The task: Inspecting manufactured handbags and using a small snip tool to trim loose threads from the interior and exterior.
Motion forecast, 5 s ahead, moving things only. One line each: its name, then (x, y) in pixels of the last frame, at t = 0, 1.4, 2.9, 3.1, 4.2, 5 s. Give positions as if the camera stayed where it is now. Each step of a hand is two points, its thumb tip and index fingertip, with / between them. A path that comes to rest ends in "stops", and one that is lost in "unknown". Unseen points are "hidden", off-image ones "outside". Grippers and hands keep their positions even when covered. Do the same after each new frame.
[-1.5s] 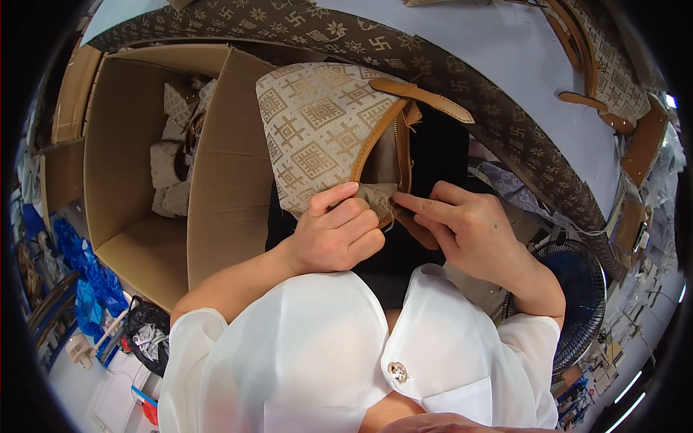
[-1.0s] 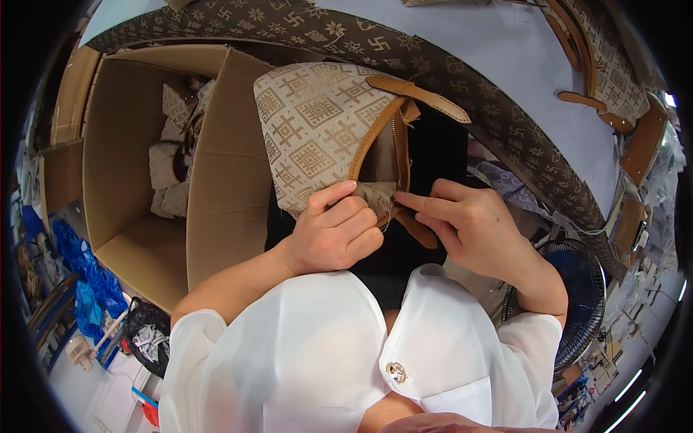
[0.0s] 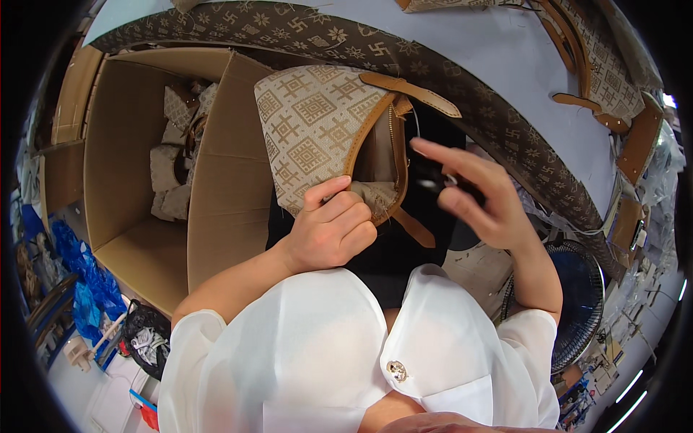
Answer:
small black thread snips: (435, 180) (556, 201) (442, 210) (425, 147) hidden (489, 204)
beige diamond-patterned handbag with tan trim: (327, 136) (324, 159) hidden hidden hidden hidden
beige diamond-patterned handbag with tan trim: hidden hidden (307, 179) (336, 191) (348, 181) (328, 121)
left hand: (362, 225)/(353, 237) (313, 153)/(309, 133) (267, 102)/(265, 67) (282, 137)/(316, 88) (331, 112)/(337, 32) (255, 115)/(227, 47)
right hand: (432, 202)/(413, 165) (556, 195)/(533, 205) (403, 217)/(426, 213) (404, 170)/(400, 125) (417, 136)/(396, 100) (452, 171)/(430, 165)

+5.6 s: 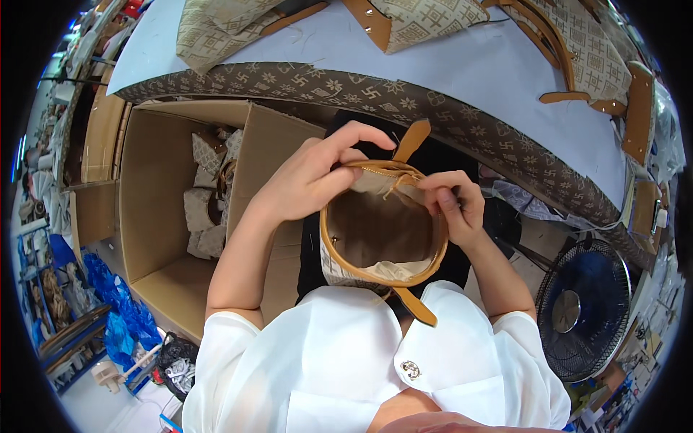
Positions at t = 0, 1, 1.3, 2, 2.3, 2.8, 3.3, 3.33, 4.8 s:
small black thread snips: (456, 197) (428, 162) (431, 167) (534, 146) (622, 108) hidden (497, 254) (483, 261) (394, 176)
beige diamond-patterned handbag with tan trim: (381, 227) (385, 238) (389, 240) (293, 156) outside (194, 3) stops
beige flower-patterned handbag with tan trim: hidden hidden hidden hidden hidden hidden (395, 82) (382, 108) (355, 236)
left hand: (357, 171)/(385, 146) (359, 183)/(380, 187) (360, 187)/(385, 194) (185, 86)/(202, 48) unknown
right hand: (442, 188)/(430, 185) (433, 177)/(399, 160) (442, 182)/(404, 171) (521, 144)/(517, 115) (594, 65)/(601, 100) unknown

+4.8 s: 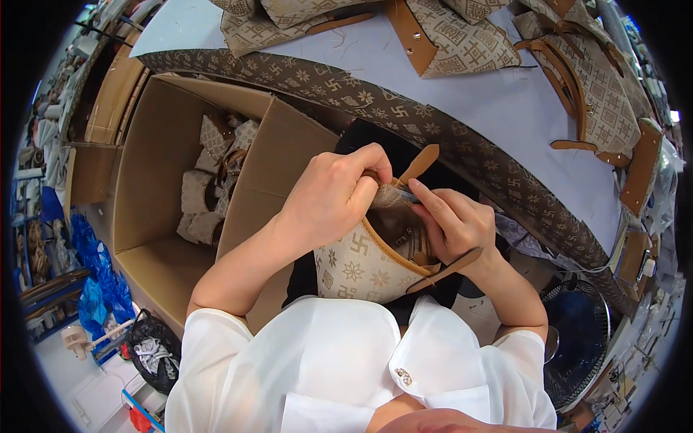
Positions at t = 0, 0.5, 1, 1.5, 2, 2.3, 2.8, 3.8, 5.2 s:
small black thread snips: (407, 195) (433, 195) (462, 195) (432, 202) (460, 181) (423, 202) (421, 205) hidden (443, 222)
beige flower-patterned handbag with tan trim: (368, 247) (372, 234) (394, 224) (394, 224) (388, 222) (394, 223) (400, 226) (369, 215) (364, 256)
left hand: (365, 176)/(377, 178) (360, 166)/(374, 161) (351, 223)/(353, 235) (345, 227)/(347, 242) (336, 217)/(341, 229) (339, 221)/(344, 234) (344, 231)/(351, 242) (312, 203)/(321, 153) (366, 214)/(397, 230)
right hand: (421, 207)/(410, 182) (493, 177)/(495, 150) (423, 203)/(422, 198) (415, 225)/(415, 214) (438, 207)/(443, 198) (406, 227)/(416, 214) (420, 229)/(429, 220) (382, 258)/(399, 259) (441, 236)/(422, 211)

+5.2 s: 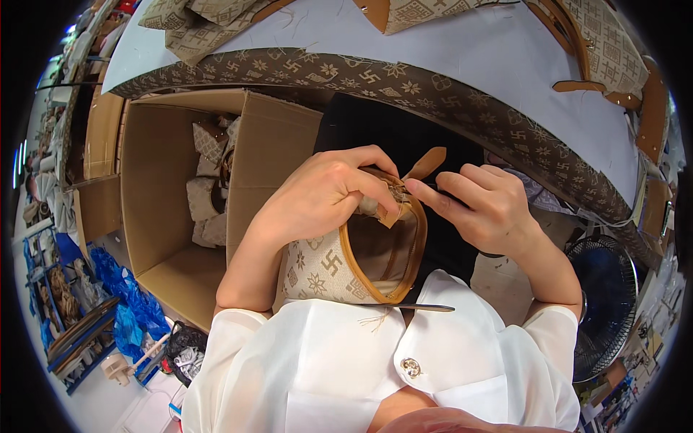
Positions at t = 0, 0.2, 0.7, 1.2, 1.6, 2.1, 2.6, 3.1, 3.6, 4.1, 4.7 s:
small black thread snips: (442, 192) (434, 188) (432, 179) (433, 184) (433, 182) (434, 180) (434, 178) (444, 185) (441, 159) (455, 129) (654, 143)
beige flower-patterned handbag with tan trim: (352, 247) (353, 247) (352, 244) (352, 244) (352, 243) (352, 242) (352, 241) (351, 241) (351, 245) (360, 232) outside
right hand: (444, 207)/(415, 183) (442, 205)/(408, 184) (434, 195)/(400, 183) (444, 194)/(400, 183) (438, 197)/(401, 181) (432, 197)/(402, 181) (428, 194)/(400, 182) (445, 197)/(416, 183) (420, 174)/(407, 152) (431, 140)/(432, 161) (656, 123)/(628, 120)

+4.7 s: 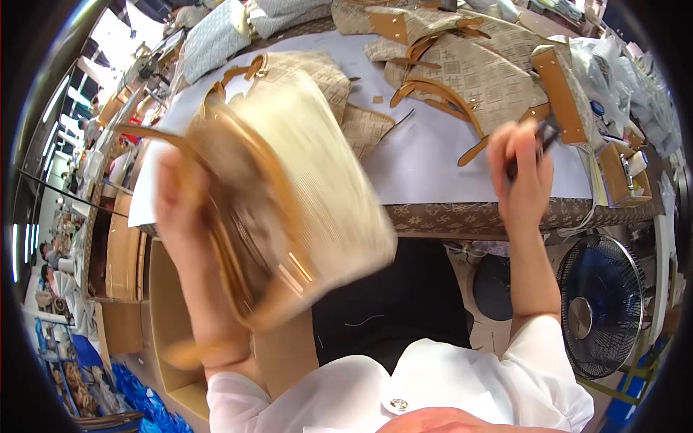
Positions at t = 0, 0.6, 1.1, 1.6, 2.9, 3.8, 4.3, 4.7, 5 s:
small black thread snips: (535, 146) hidden hidden hidden (380, 274) (356, 281) (419, 232) (398, 266) (388, 253)
beige flower-patterned handbag with tan trim: (284, 195) (248, 54) hidden hidden hidden hidden hidden hidden hidden
beige diamond-patterned handbag with tan trim: (406, 24) outside (347, 296) (343, 323) (343, 317) (344, 318) (330, 309) (322, 306) (336, 314)
left hand: (194, 166)/(194, 144) (193, 94)/(197, 90) (317, 247)/(272, 208) (306, 290)/(300, 235) (319, 279)/(303, 227) (317, 278)/(301, 227) (290, 273)/(277, 233) (261, 284)/(264, 259) (338, 269)/(348, 236)
right hand: (525, 131)/(506, 151) outside/(468, 6) (390, 321)/(419, 319) (372, 277)/(345, 254) (353, 282)/(356, 270) (368, 270)/(349, 267) (395, 239)/(391, 242) (377, 273)/(367, 272) (377, 260)/(365, 269)

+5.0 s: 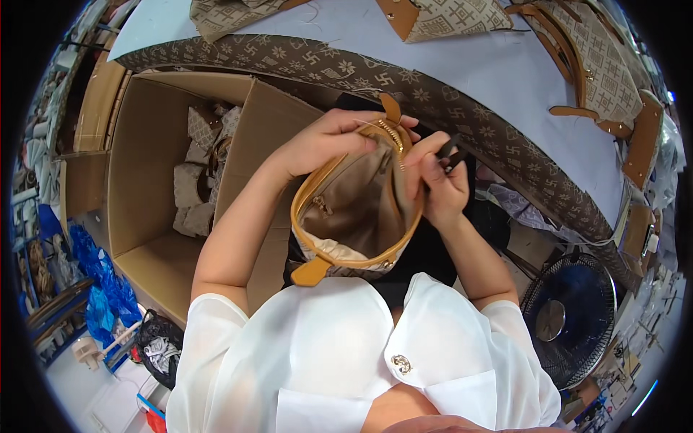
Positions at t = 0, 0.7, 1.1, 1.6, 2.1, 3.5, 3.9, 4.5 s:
small black thread snips: (450, 155) (419, 166) hidden hidden hidden (440, 165) (419, 159) hidden
beige diamond-patterned handbag with tan trim: (353, 206) (369, 224) (372, 224) (372, 222) (373, 223) (382, 221) (380, 223) outside
left hand: (371, 146)/(394, 112) (349, 170)/(387, 177) (359, 169)/(390, 177) (360, 167)/(391, 178) (357, 167)/(388, 177) (368, 153)/(389, 126) (370, 156)/(390, 132) unknown
right hand: (434, 157)/(412, 160) (422, 174)/(408, 132) (425, 165)/(399, 137) (429, 166)/(395, 147) (435, 174)/(398, 158) (434, 174)/(451, 155) (420, 172)/(437, 158) unknown

